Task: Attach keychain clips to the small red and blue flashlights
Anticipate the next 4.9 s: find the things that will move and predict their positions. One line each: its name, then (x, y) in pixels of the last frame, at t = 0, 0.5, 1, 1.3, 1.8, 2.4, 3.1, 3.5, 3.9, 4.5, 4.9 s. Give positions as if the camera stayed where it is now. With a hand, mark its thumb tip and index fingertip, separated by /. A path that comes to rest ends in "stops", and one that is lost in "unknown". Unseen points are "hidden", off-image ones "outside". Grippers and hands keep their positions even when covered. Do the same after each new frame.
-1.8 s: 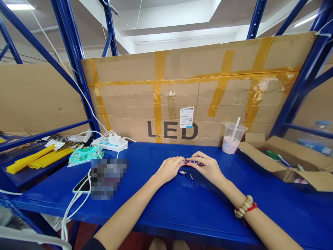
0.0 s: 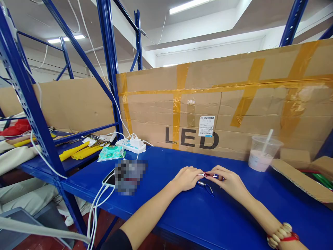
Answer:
small metallic flashlight: (202, 175) (203, 176) (205, 178) (207, 183) (207, 186) (206, 181) (204, 178) stops
left hand: (202, 176)/(203, 177) (203, 177)/(204, 177) (205, 181)/(208, 180) (207, 185)/(207, 186) (206, 188)/(206, 187) (205, 183)/(205, 182) (205, 180)/(205, 177) stops
right hand: (208, 177)/(206, 175) (208, 177)/(206, 176) (209, 177)/(207, 179) (208, 181)/(212, 185) (208, 185)/(211, 190) (207, 180)/(209, 183) (206, 178)/(207, 178) stops

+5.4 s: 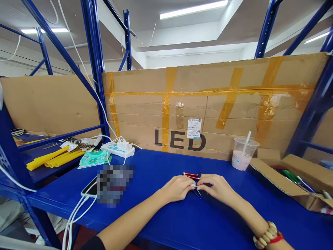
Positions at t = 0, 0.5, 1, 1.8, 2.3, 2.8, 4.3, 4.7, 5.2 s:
small metallic flashlight: (194, 185) (194, 187) (193, 181) (192, 176) (193, 180) stops
left hand: (194, 188)/(194, 189) (193, 188)/(193, 188) (192, 182)/(195, 181) (191, 179)/(193, 178) (192, 182)/(195, 179) (192, 181)/(195, 179) (193, 184)/(192, 182) (192, 184)/(194, 181) (192, 182)/(194, 180)
right hand: (197, 185)/(197, 189) (193, 186)/(198, 196) (194, 181)/(196, 190) (197, 178)/(195, 176) (200, 179)/(196, 180) (200, 178)/(195, 178) (198, 180)/(198, 183) (195, 182)/(196, 186) (195, 180)/(196, 183)

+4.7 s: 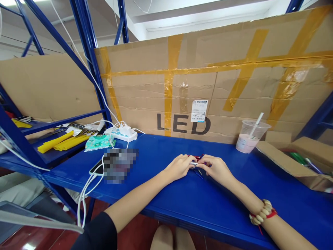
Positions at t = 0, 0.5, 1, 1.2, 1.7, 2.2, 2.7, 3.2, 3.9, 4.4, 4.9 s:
right hand: (196, 163)/(197, 166) (197, 161)/(198, 164) (197, 159)/(198, 160) (198, 159)/(197, 156) (198, 159)/(196, 158) (199, 159)/(197, 158) (199, 159)/(197, 159) (198, 160)/(196, 159) (197, 160)/(195, 159) (200, 158)/(197, 157) (201, 159)/(198, 159)

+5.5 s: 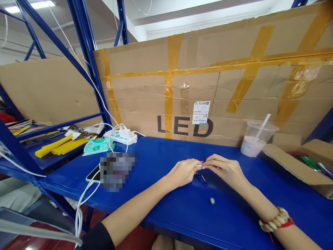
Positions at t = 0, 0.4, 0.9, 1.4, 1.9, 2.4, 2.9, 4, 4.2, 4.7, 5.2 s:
small metallic flashlight: (199, 166) (189, 156) (190, 156) (188, 158) (188, 158) (188, 158) (189, 158) (191, 159) (192, 161) (194, 164) (195, 162)
left hand: (199, 166)/(201, 167) (190, 158)/(192, 158) (191, 158)/(191, 158) (191, 158)/(191, 158) (191, 159)/(192, 159) (191, 158)/(192, 158) (193, 160)/(192, 157) (192, 160)/(194, 161) (194, 162)/(195, 162) (198, 167)/(198, 165) (196, 164)/(197, 164)
right hand: (206, 164)/(202, 165) (200, 168)/(199, 167) (224, 236)/(209, 220) (203, 182)/(203, 181) (205, 177)/(205, 174) (205, 176)/(207, 174) (205, 173)/(207, 175) (206, 168)/(205, 167) (205, 168)/(203, 166) (203, 163)/(200, 160) (204, 163)/(203, 163)

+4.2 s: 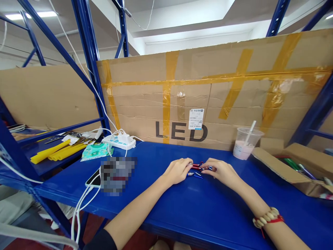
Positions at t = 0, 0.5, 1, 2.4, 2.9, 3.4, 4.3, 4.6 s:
small metallic flashlight: (189, 164) (192, 167) (193, 166) (196, 173) (196, 176) (196, 172) stops
left hand: (192, 165)/(193, 165) (195, 170)/(196, 168) (194, 167)/(195, 167) (195, 175)/(196, 176) (195, 177)/(194, 177) (195, 174)/(201, 169) (194, 172)/(197, 170) (195, 173)/(198, 171)
right hand: (202, 170)/(200, 169) (200, 166)/(197, 163) (200, 166)/(200, 166) (198, 173)/(200, 178) (197, 176)/(200, 183) (197, 171)/(200, 180) stops

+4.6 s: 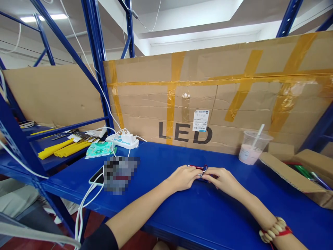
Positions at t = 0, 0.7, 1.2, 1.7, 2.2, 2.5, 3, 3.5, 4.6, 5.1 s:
small metallic flashlight: (200, 174) (199, 175) (197, 170) (197, 172) (198, 171) (200, 173) (199, 173) (199, 176) (192, 163) (188, 159)
left hand: (199, 176)/(202, 174) (198, 176)/(202, 174) (195, 170)/(197, 170) (197, 171)/(200, 172) (197, 171)/(200, 172) (198, 174)/(201, 174) (199, 174)/(200, 175) (199, 177)/(198, 178) (194, 164)/(194, 164) (190, 160)/(189, 159)
right hand: (202, 174)/(206, 181) (201, 175)/(204, 181) (202, 173)/(202, 171) (203, 172)/(200, 170) (204, 171)/(201, 169) (207, 173)/(203, 174) (206, 173)/(204, 175) (202, 176)/(204, 179) (207, 163)/(208, 165) (216, 157)/(217, 158)

